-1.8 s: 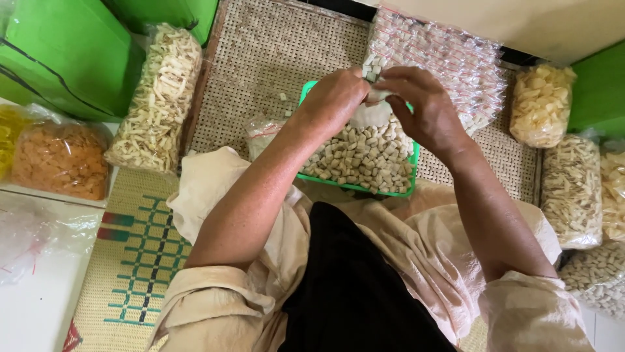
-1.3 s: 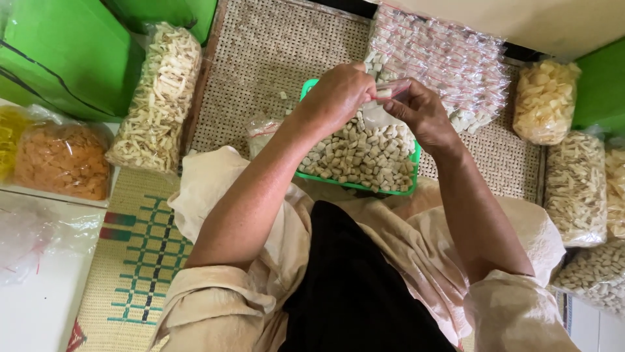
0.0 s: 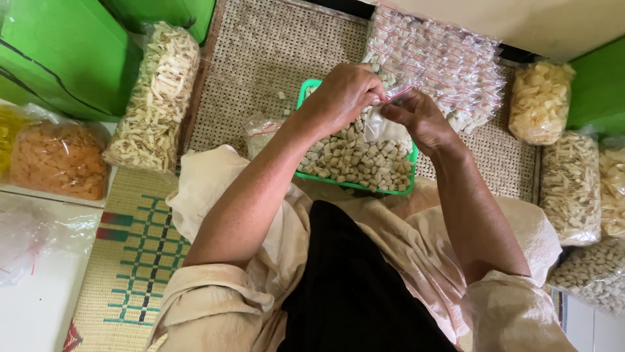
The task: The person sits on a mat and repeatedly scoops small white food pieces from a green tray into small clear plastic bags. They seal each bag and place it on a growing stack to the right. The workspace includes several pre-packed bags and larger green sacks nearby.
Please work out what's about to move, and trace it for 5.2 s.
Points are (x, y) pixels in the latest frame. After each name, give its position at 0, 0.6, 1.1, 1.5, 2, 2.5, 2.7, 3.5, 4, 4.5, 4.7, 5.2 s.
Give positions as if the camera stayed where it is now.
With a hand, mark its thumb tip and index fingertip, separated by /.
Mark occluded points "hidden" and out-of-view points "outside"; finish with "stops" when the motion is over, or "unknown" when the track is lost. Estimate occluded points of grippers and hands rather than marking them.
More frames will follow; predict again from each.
small clear zip bag with red seal: (387, 115) (393, 97) (391, 99) (390, 99) (376, 94) (372, 97) (372, 102) (371, 111) (371, 111) (385, 92) stops
small white food piece: hidden hidden (378, 121) (373, 116) (365, 111) (361, 114) (360, 119) hidden hidden hidden hidden hidden
small white food piece: hidden hidden hidden hidden hidden hidden (404, 83) (375, 89) hidden hidden hidden hidden
left hand: (379, 97)/(382, 102) (377, 90)/(373, 96) (374, 87)/(375, 91) (371, 91)/(372, 94) (360, 85)/(361, 90) (356, 88)/(360, 93) (357, 96)/(360, 100) (363, 116)/(360, 103) (352, 94)/(351, 107) (368, 87)/(368, 93) stops
right hand: (380, 113)/(381, 111) (375, 119)/(374, 116) (390, 115)/(383, 110) (381, 122)/(380, 112) (369, 141)/(367, 133) (370, 129)/(378, 126) (409, 87)/(408, 79) (388, 96)/(374, 99) (391, 103)/(373, 102) (371, 114)/(379, 92) (375, 106)/(376, 104) (386, 102)/(382, 97)

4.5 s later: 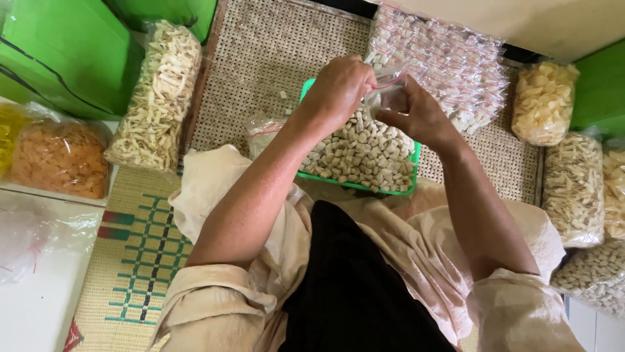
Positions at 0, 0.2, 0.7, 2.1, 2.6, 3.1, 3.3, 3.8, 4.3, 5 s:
small clear zip bag with red seal: (388, 92) (389, 90) (386, 92) (376, 88) (376, 93) (373, 110) (373, 110) (372, 111) (370, 114) (373, 98)
left hand: (371, 87)/(371, 93) (370, 86)/(369, 92) (367, 87)/(368, 91) (360, 82)/(360, 88) (355, 90)/(360, 93) (360, 108)/(361, 103) (366, 111)/(361, 102) (370, 115)/(364, 99) (361, 112)/(362, 101) (365, 102)/(360, 93)
right hand: (374, 115)/(382, 92) (378, 106)/(379, 104) (389, 103)/(385, 97) (351, 162)/(352, 154) (381, 118)/(391, 113) (383, 91)/(384, 84) (385, 89)/(381, 92) (405, 104)/(367, 105) (397, 112)/(368, 116) (394, 89)/(380, 74)

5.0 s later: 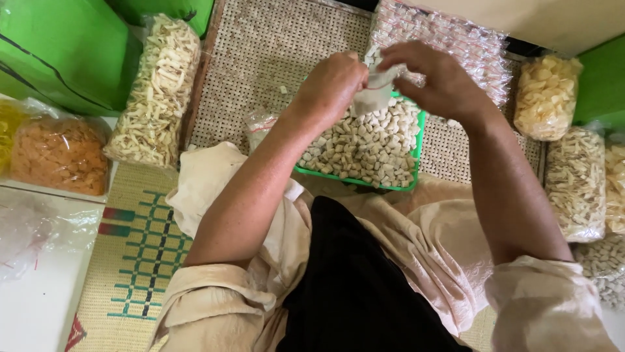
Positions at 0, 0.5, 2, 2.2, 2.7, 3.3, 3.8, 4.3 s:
small clear zip bag with red seal: (374, 92) (370, 86) (362, 101) (365, 98) (368, 92) (365, 86) (364, 86) (370, 90)
left hand: (366, 97)/(361, 87) (352, 85)/(355, 86) (357, 104)/(353, 93) (359, 102)/(356, 88) (349, 89)/(356, 89) (353, 82)/(353, 85) (349, 81)/(352, 83) (363, 91)/(356, 87)
right hand: (396, 82)/(382, 68) (363, 125)/(364, 123) (367, 83)/(371, 82) (373, 76)/(365, 80) (375, 102)/(374, 96) (363, 136)/(362, 133) (355, 137)/(354, 135) (395, 57)/(401, 50)

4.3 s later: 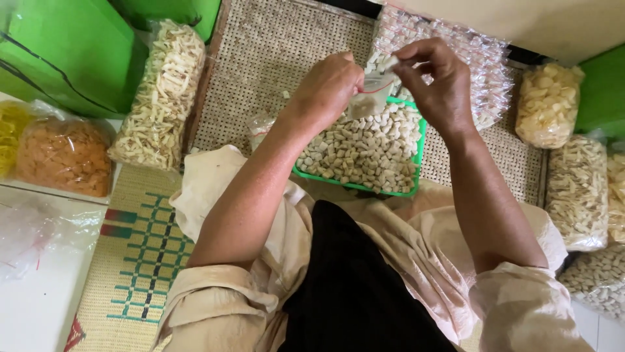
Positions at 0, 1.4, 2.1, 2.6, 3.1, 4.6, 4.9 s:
small clear zip bag with red seal: (371, 96) (374, 93) (375, 85) (371, 79) (370, 81) (370, 94) (368, 96)
left hand: (364, 98)/(358, 93) (356, 86)/(356, 90) (357, 76)/(359, 81) (349, 70)/(351, 80) (352, 72)/(353, 79) (371, 88)/(363, 82) (373, 93)/(368, 80)
right hand: (396, 65)/(403, 58) (394, 91)/(388, 65) (366, 96)/(363, 89) (347, 135)/(346, 126) (349, 140)/(348, 131) (381, 74)/(382, 67) (368, 80)/(368, 76)

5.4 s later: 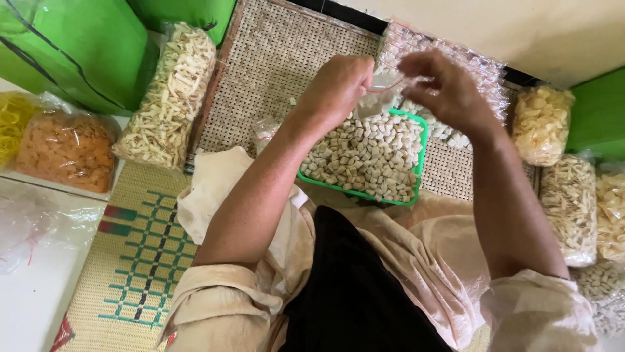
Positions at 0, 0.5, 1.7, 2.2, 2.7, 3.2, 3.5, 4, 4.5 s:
small white food piece: hidden hidden hidden hidden (404, 67) (379, 81) hidden hidden hidden
left hand: (363, 83)/(364, 89) (367, 90)/(368, 90) (355, 81)/(357, 82) (357, 82)/(360, 83) (365, 88)/(368, 87) (366, 82)/(375, 78) (364, 85)/(368, 85) stops
right hand: (405, 93)/(402, 68) (378, 104)/(374, 96) (324, 159)/(314, 149) (338, 143)/(336, 140) (404, 71)/(412, 53) (380, 78)/(378, 75) (400, 73)/(393, 67) (383, 98)/(381, 75) (384, 94)/(386, 73)

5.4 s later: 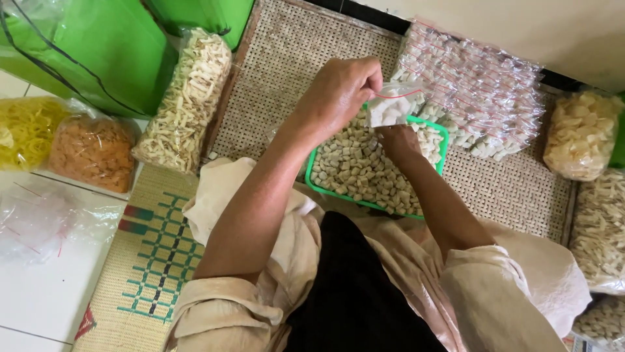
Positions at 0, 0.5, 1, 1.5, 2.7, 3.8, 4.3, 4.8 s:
small clear zip bag with red seal: (392, 105) (390, 107) (388, 116) (384, 118) (390, 111) (394, 118) (402, 102) (408, 111)
small white food piece: hidden (422, 86) (396, 93) (390, 100) hidden hidden hidden hidden
left hand: (372, 92)/(374, 94) (372, 94)/(374, 97) (375, 102)/(378, 103) (376, 104)/(378, 100) (378, 99)/(378, 99) (390, 105)/(389, 101) (392, 101)/(398, 85) (397, 102)/(403, 85)
right hand: (377, 136)/(376, 135) (423, 91)/(428, 82) (396, 102)/(404, 89) (396, 103)/(398, 98) (385, 115)/(400, 85) (399, 95)/(400, 90) (403, 106)/(417, 58) (404, 110)/(414, 88)

